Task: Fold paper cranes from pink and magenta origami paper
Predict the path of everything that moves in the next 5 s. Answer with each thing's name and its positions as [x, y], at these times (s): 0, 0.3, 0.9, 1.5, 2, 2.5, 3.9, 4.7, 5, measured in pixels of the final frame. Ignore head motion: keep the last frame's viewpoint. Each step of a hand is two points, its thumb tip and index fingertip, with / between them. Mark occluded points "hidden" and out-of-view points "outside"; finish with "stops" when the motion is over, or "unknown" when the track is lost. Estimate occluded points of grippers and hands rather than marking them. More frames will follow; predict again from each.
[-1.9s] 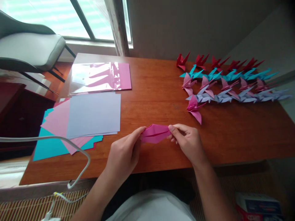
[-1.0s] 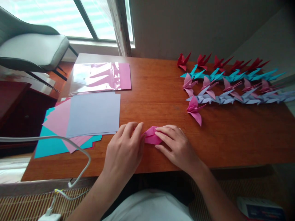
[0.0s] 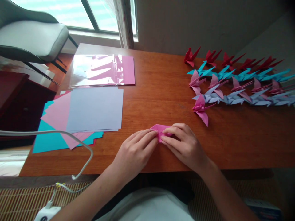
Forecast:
left hand: [155, 145]/[160, 140] [157, 144]/[160, 140] [156, 141]/[161, 139] [158, 140]/[161, 139] [158, 138]/[160, 138] [159, 137]/[161, 137] [160, 137]/[162, 136] [151, 145]/[163, 140] [156, 154]/[163, 142]
right hand: [165, 141]/[161, 141] [165, 139]/[162, 141] [164, 139]/[162, 142] [164, 136]/[163, 139] [164, 135]/[163, 138] [165, 135]/[163, 138] [172, 136]/[164, 134] [164, 134]/[164, 135] [164, 133]/[164, 134]

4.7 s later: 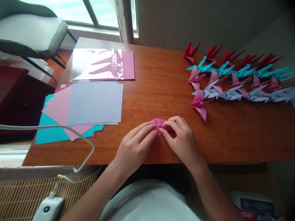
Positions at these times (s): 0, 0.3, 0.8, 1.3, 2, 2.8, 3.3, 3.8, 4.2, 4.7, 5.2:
left hand: [149, 138]/[161, 132] [154, 146]/[161, 135] [157, 150]/[161, 136] [160, 152]/[154, 129] [147, 138]/[155, 125] [154, 141]/[157, 132] [153, 142]/[156, 135] [155, 140]/[157, 137] [154, 140]/[157, 136] [155, 137]/[158, 134] [155, 136]/[158, 135]
right hand: [163, 128]/[163, 129] [163, 127]/[162, 128] [164, 127]/[160, 121] [163, 135]/[164, 124] [164, 135]/[160, 133] [162, 136]/[157, 128] [163, 139]/[158, 137] [164, 137]/[159, 137] [163, 136]/[159, 137] [162, 134]/[160, 137] [161, 134]/[160, 136]

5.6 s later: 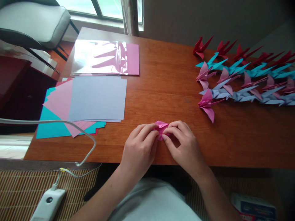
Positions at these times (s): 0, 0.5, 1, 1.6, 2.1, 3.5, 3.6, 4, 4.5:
left hand: [159, 136]/[161, 134] [159, 135]/[161, 133] [159, 135]/[161, 133] [159, 134]/[161, 133] [159, 134]/[161, 133] [160, 133]/[161, 133] [160, 133]/[161, 133] [160, 133]/[161, 132] [152, 136]/[160, 132]
right hand: [165, 134]/[165, 136] [166, 134]/[165, 137] [165, 133]/[165, 136] [166, 134]/[164, 136] [165, 133]/[164, 135] [173, 133]/[165, 131] [174, 133]/[166, 131] [166, 133]/[165, 131] [165, 133]/[165, 130]

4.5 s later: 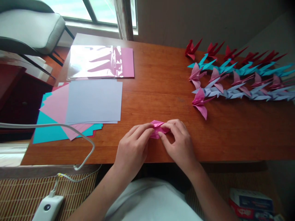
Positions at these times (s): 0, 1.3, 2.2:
left hand: [149, 135]/[156, 131] [150, 145]/[158, 138] [149, 146]/[157, 138]

